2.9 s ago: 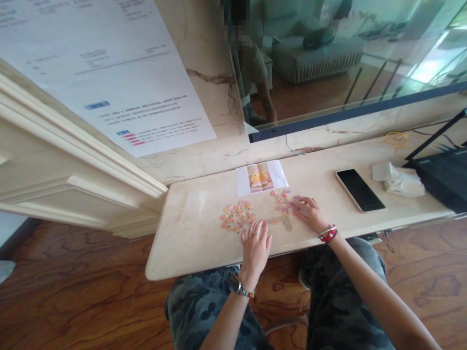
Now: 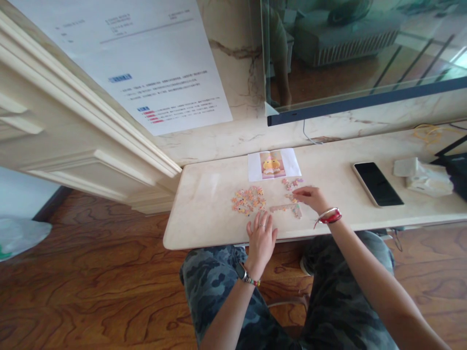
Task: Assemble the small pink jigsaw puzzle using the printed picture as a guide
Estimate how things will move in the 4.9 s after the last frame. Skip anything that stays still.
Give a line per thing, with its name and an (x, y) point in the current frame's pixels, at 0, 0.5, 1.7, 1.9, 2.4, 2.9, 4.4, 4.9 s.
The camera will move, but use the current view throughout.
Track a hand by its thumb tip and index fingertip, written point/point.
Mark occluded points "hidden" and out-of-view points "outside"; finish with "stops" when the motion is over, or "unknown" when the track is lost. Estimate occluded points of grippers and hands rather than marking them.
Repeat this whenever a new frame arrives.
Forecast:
small pink puzzle piece: (293, 194) (276, 212) (276, 210) (276, 209) (277, 209) (285, 207) stops
small pink puzzle piece: hidden hidden hidden hidden hidden hidden (294, 183) (310, 191)
left hand: (275, 231)/(274, 217) (268, 223)/(272, 212) (269, 227)/(275, 215) (269, 228)/(276, 214) (268, 226)/(275, 212) (270, 226)/(274, 214) (270, 219)/(273, 208) (268, 220)/(271, 210)
right hand: (294, 196)/(292, 195) (279, 214)/(279, 216) (277, 211)/(278, 213) (278, 211)/(279, 213) (278, 210)/(280, 211) (322, 200)/(323, 201) (295, 185)/(294, 185) (313, 193)/(311, 194)

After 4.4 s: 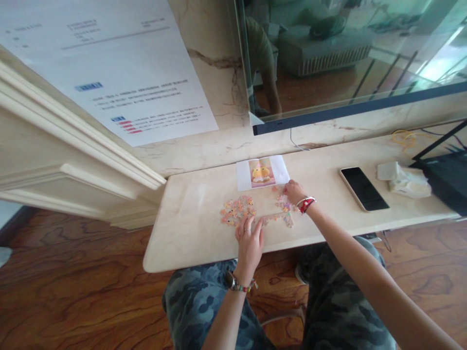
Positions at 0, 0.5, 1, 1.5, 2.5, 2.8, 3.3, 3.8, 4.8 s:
small pink puzzle piece: (285, 191) (300, 199) (300, 214) (298, 216) (273, 225) (268, 226) (268, 224) stops
left hand: (261, 231)/(264, 220) (259, 233)/(261, 222) (258, 238)/(260, 228) (257, 240)/(261, 229) (257, 240)/(260, 230) (255, 240)/(259, 231) (257, 238)/(262, 228) (259, 239)/(264, 227) (259, 235)/(265, 223)
right hand: (286, 193)/(284, 193) (303, 201)/(301, 202) (302, 220)/(299, 216) (300, 223)/(298, 217) (275, 229)/(273, 227) (270, 228)/(268, 229) (270, 228)/(268, 228) (268, 228)/(265, 230) (272, 232)/(266, 229)

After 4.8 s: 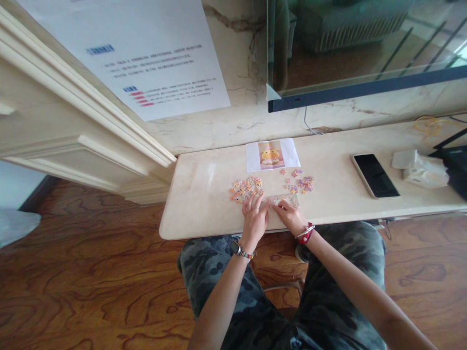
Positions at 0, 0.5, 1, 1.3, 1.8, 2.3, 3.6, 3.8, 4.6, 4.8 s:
right hand: (279, 211)/(272, 209) (288, 206)/(282, 199) (293, 204)/(289, 197) (293, 205)/(289, 198) (296, 203)/(290, 196) (312, 182)/(309, 177) (317, 192)/(318, 190) (315, 195)/(314, 188) (300, 201)/(294, 194) (304, 195)/(299, 187)

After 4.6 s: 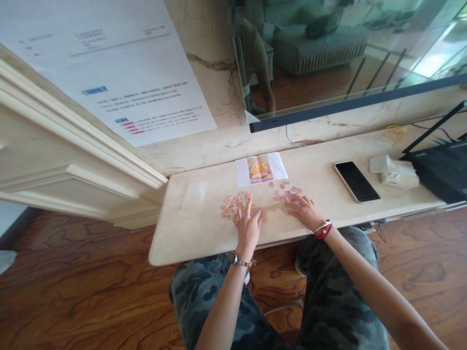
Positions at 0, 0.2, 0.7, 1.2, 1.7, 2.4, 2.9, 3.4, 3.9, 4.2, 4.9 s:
small pink puzzle piece: (271, 185) (271, 185) (271, 185) (271, 185) (271, 184) (293, 214) (293, 216) (295, 215) (292, 219) (293, 218) hidden
right hand: (291, 212)/(284, 206) (294, 206)/(288, 199) (290, 195)/(289, 192) (301, 193)/(302, 192) (272, 186)/(274, 184) (295, 217)/(295, 216) (299, 218)/(295, 218) (296, 219)/(295, 219) (295, 221)/(294, 218) (295, 220)/(297, 220) (294, 196)/(293, 195)

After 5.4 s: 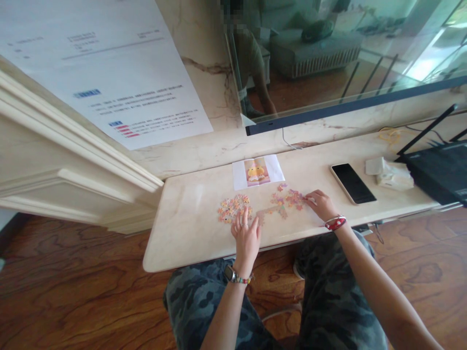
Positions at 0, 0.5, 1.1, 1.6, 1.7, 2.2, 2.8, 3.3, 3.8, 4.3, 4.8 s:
small pink puzzle piece: hidden hidden hidden hidden hidden hidden hidden (299, 190) (302, 189) (294, 217) (288, 219)
right hand: (306, 199)/(304, 198) (281, 191)/(280, 190) (286, 220)/(286, 216) (298, 214)/(298, 210) (302, 210)/(302, 206) (300, 192)/(299, 190) (297, 194)/(300, 192) (298, 192)/(300, 192) (302, 192)/(301, 191) (295, 218)/(294, 219) (291, 220)/(291, 221)

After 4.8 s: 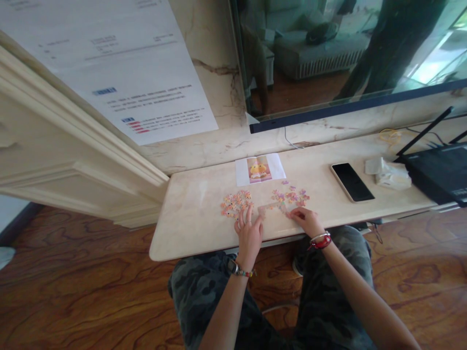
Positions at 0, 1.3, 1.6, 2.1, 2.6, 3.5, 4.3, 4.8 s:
right hand: (291, 215)/(291, 217) (292, 196)/(294, 195) (303, 197)/(305, 195) (296, 190)/(296, 187) (300, 191)/(300, 190) (309, 203)/(309, 203) (303, 195)/(304, 196) (297, 192)/(295, 189)

